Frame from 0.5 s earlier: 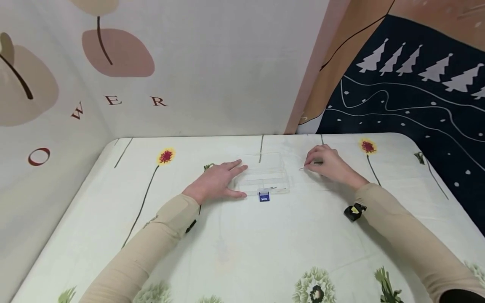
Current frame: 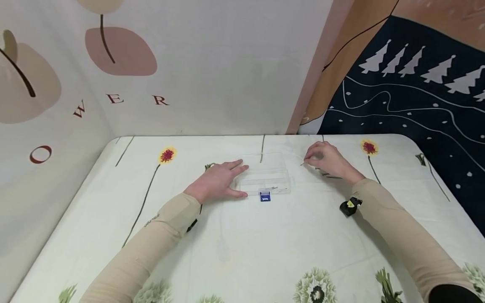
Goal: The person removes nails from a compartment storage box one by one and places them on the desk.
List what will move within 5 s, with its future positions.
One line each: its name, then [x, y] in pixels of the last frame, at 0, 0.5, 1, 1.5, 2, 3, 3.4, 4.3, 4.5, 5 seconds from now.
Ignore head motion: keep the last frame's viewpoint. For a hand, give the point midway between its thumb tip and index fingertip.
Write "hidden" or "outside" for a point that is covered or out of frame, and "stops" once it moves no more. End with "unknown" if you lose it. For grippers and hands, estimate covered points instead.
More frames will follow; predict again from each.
small metal nail: [274, 187] [274, 187] [274, 187] [274, 187] [275, 187] [275, 187] [275, 186] [276, 180] [280, 176] [287, 171]
right hand: [299, 161] [300, 158] [293, 161] [279, 181] [272, 188] [270, 188] [269, 189] [274, 180] [277, 177] [286, 169]

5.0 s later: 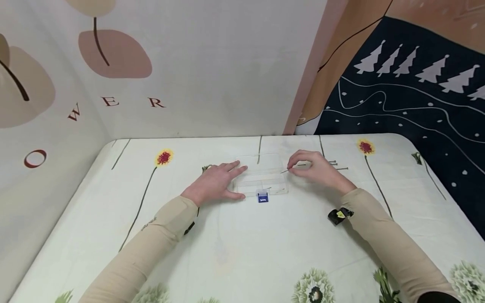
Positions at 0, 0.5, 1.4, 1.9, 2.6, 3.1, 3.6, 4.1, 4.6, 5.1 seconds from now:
small metal nail: [284, 172] [294, 166] [304, 161] [306, 165] [302, 169] [303, 169] hidden hidden hidden hidden
right hand: [283, 170] [291, 163] [299, 158] [300, 160] [297, 162] [296, 163] [290, 170] [280, 180] [275, 191] [275, 195]

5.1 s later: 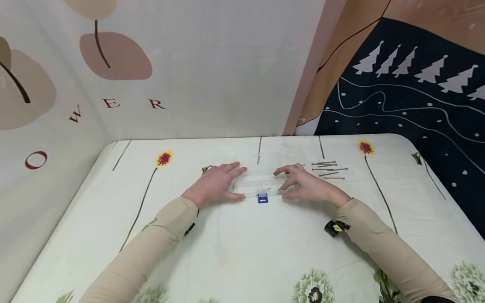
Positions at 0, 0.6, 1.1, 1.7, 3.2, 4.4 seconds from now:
small metal nail: [280, 191] [280, 191] [280, 191] [282, 191] [297, 171] [295, 169]
right hand: [275, 196] [274, 195] [274, 194] [276, 192] [291, 169] [289, 165]

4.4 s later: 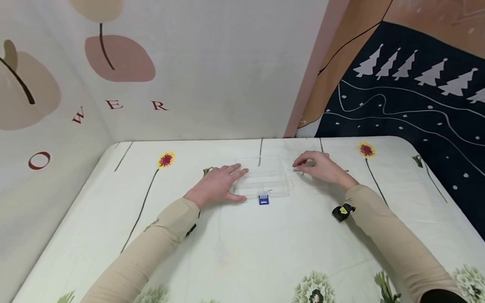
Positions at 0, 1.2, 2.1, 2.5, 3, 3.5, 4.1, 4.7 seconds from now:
small metal nail: [269, 191] [269, 191] [268, 190] [269, 190] [269, 191] [270, 191] [279, 176] [295, 168]
right hand: [290, 167] [266, 190] [262, 191] [262, 192] [262, 192] [264, 191] [275, 177] [290, 169]

